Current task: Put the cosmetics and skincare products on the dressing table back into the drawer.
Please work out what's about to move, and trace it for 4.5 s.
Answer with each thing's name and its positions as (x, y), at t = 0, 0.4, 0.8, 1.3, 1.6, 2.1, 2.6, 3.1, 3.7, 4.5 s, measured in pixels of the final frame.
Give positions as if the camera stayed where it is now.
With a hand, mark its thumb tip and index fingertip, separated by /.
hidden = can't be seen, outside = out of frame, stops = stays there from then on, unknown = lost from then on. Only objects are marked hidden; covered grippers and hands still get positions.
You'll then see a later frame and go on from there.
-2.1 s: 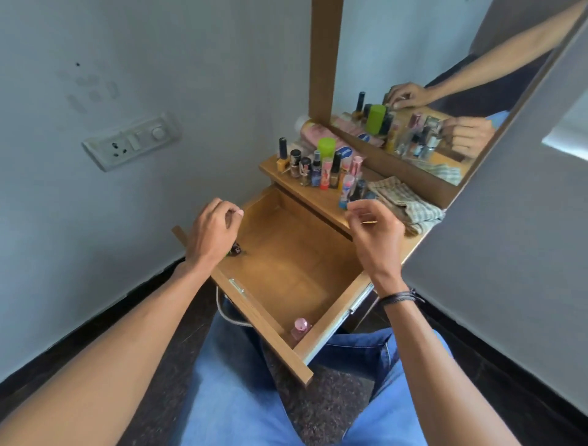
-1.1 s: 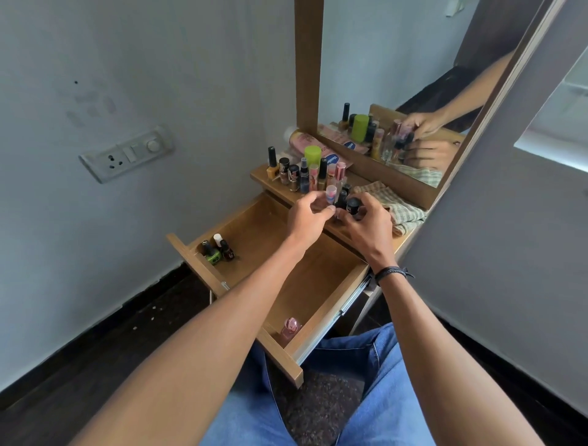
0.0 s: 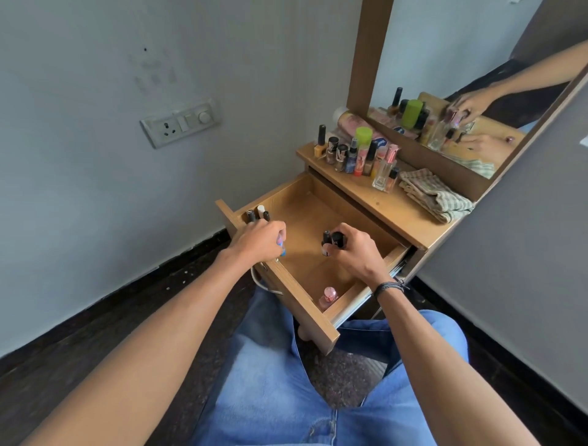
purple and blue lip balm tube: (281, 246) (281, 258) stops
white nail polish with tapered black cap: (327, 242) (323, 248) (321, 249) (319, 253) (323, 249) (325, 242) (333, 217) (335, 211) stops
small glitter bottle with wide black cap: (338, 241) (333, 245) (332, 246) (331, 248) (333, 246) (335, 237) (339, 216) (334, 218) (308, 218) (302, 191)
left hand: (274, 242)/(280, 242) (278, 250)/(286, 251) (283, 256)/(289, 250) (279, 255)/(288, 260) (284, 256)/(294, 248) (277, 213)/(282, 204) (274, 217)/(273, 206) (273, 219)/(272, 209) stops
right hand: (326, 247)/(332, 243) (323, 253)/(328, 246) (322, 254)/(326, 248) (322, 257)/(320, 246) (325, 252)/(324, 241) (330, 241)/(328, 232) (334, 217)/(338, 217) (324, 217)/(334, 215) (310, 228)/(312, 217) (300, 198)/(304, 193)

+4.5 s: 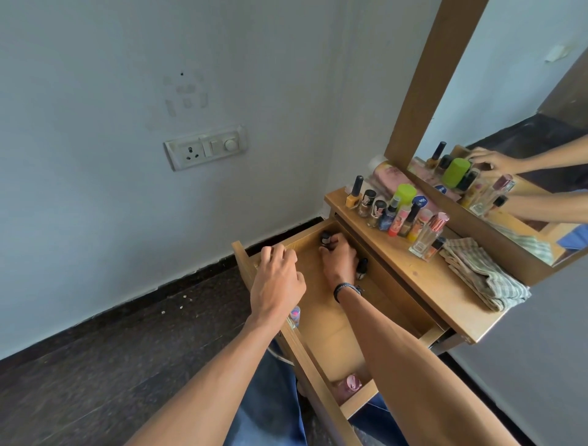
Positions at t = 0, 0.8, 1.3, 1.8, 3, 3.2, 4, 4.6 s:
clear perfume bottle with pink cap: (428, 235) (428, 235) (428, 235) (429, 239) (332, 303) stops
small peach nail polish with black cap: (435, 248) (435, 248) (435, 248) (434, 252) (343, 302) (343, 301) (353, 310) (360, 352)
left hand: (294, 271)/(290, 260) (293, 273)/(292, 260) (293, 273)/(292, 261) (298, 273)/(302, 261) (322, 311)/(332, 286) (326, 312)/(335, 284) (316, 302)/(327, 279) (320, 309)/(328, 280)
right hand: (323, 246)/(328, 242) (330, 255)/(333, 251) (418, 240)/(450, 235) (417, 250)/(430, 258) (333, 313)/(335, 301) (338, 312)/(337, 303) (348, 320)/(347, 313) (365, 359)/(354, 357)

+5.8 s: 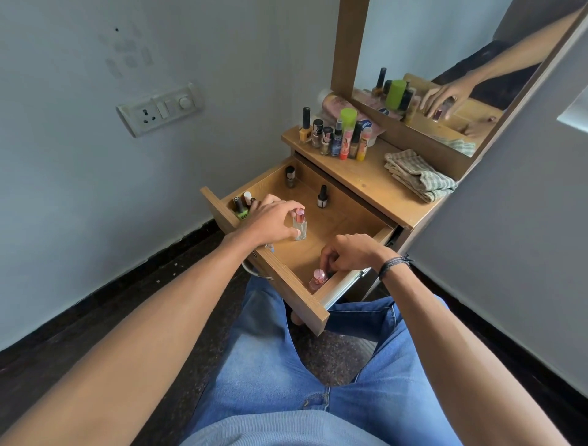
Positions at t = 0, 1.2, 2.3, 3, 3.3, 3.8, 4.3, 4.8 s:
clear perfume bottle with pink cap: (300, 224) (321, 261) (326, 262) (333, 263) (334, 264) (334, 262) (337, 255) (338, 256)
left hand: (299, 234)/(302, 205) (303, 258)/(322, 259) (311, 259)/(319, 255) (312, 262)/(329, 263) (315, 263)/(324, 269) (320, 271)/(329, 269) (329, 269)/(335, 270) (331, 267)/(319, 272)
right hand: (331, 265)/(322, 272) (342, 247)/(333, 250) (330, 264)/(323, 254) (336, 267)/(328, 257) (336, 270)/(328, 257) (336, 267)/(330, 256) (338, 260)/(334, 252) (337, 261)/(334, 250)

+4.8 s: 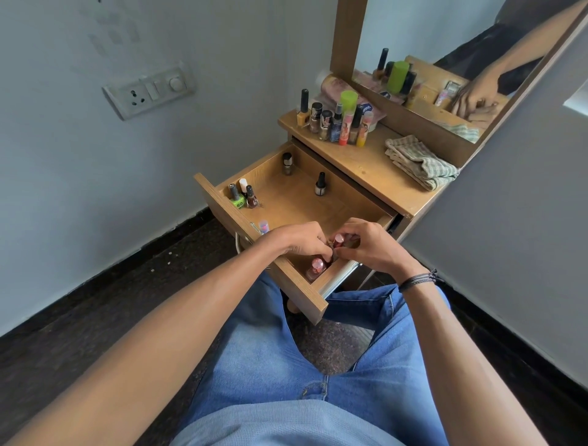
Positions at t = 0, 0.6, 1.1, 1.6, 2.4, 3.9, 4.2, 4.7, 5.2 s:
clear perfume bottle with pink cap: (336, 245) (334, 248) (327, 256) stops
small peach nail polish with black cap: hidden (315, 257) (310, 262) (305, 267) stops
beige nail polish with tall black cap: (355, 126) (355, 126) (355, 126) (355, 126) (355, 126) (355, 124) (354, 125) (363, 136) (363, 137)
peach and yellow lip balm tube: (364, 130) (364, 130) (364, 130) (364, 130) (364, 130) (366, 122) (366, 124) (374, 136) (374, 137)
left hand: (329, 257)/(317, 261) (318, 243)/(317, 245) (310, 246)/(310, 246) (291, 251)/(308, 262) (292, 256)/(303, 271) (300, 229)/(303, 233) (301, 230)/(304, 233) (303, 223)/(311, 220) (345, 125)/(348, 103)
right hand: (336, 250)/(333, 239) (331, 254)/(330, 245) (326, 268)/(320, 253) (327, 271)/(325, 249) (327, 270)/(324, 252) (352, 132)/(361, 119) (347, 137)/(359, 136) (355, 145)/(364, 140) (355, 148)/(365, 143)

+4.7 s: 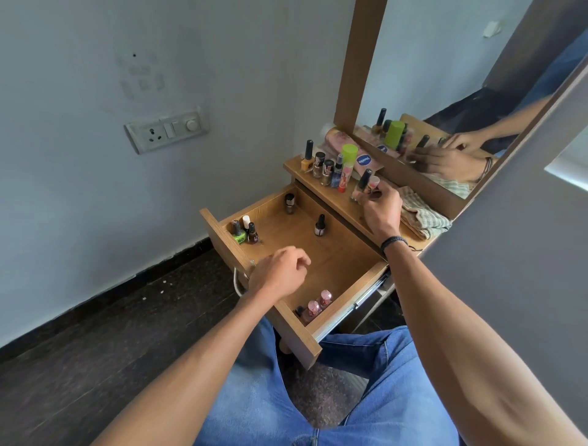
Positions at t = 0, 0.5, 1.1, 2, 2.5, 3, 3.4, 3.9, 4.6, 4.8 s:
beige nail polish with tall black cap: (361, 185) (363, 186) (364, 185) (301, 253) (305, 259) (303, 263) (303, 263) (302, 267) (291, 267) (291, 267)
peach and yellow lip balm tube: (372, 186) (371, 187) (371, 187) (310, 249) (311, 252) (309, 254) (309, 255) (309, 257) (313, 262) (294, 270)
pink and red lip balm tube: (345, 177) (346, 170) (348, 170) (274, 246) (276, 271) (268, 270) stops
left hand: (301, 263)/(309, 261) (345, 175)/(349, 155) (347, 172)/(351, 171) (279, 241)/(278, 236) (284, 270)/(283, 262) (276, 279)/(276, 273) (275, 272)/(280, 270) (274, 263)/(273, 275) (266, 247)/(273, 257) (265, 245)/(273, 258)
right hand: (354, 192)/(362, 188) (354, 195)/(363, 191) (353, 195)/(364, 193) (303, 266)/(306, 253) (305, 269)/(307, 252) (304, 272)/(306, 252) (303, 272)/(305, 253) (305, 275)/(305, 258) (319, 264)/(312, 254) (299, 268)/(298, 266)

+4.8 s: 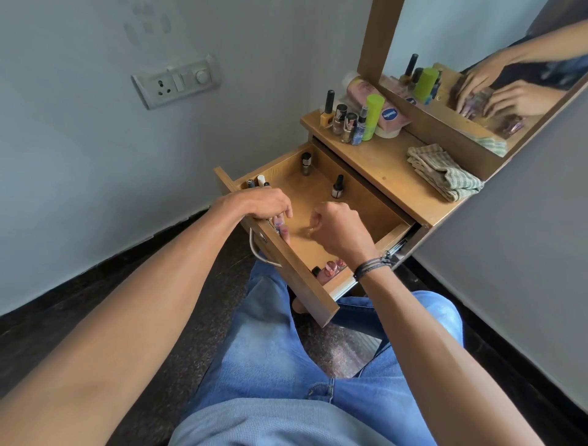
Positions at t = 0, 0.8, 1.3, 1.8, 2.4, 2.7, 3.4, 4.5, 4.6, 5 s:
beige nail polish with tall black cap: (313, 223) (313, 223) (313, 223) (313, 223) (313, 221) (315, 220) (315, 219) (268, 193) (267, 192) (265, 187)
peach and yellow lip balm tube: (311, 232) (294, 245) (292, 240) stops
left hand: (281, 205)/(289, 219) (279, 208)/(286, 224) (278, 209)/(284, 227) (281, 206)/(285, 221) (284, 198)/(292, 201) (284, 199)/(290, 200) (253, 170)/(264, 156) (240, 174)/(245, 155) stops
right hand: (317, 229)/(315, 227) (297, 241)/(299, 243) (288, 234)/(295, 243) (315, 228)/(316, 224) (317, 239)/(316, 216) (315, 238)/(315, 218) (316, 238)/(316, 219) (274, 217)/(276, 210) (273, 214)/(275, 209) (268, 203)/(273, 204)

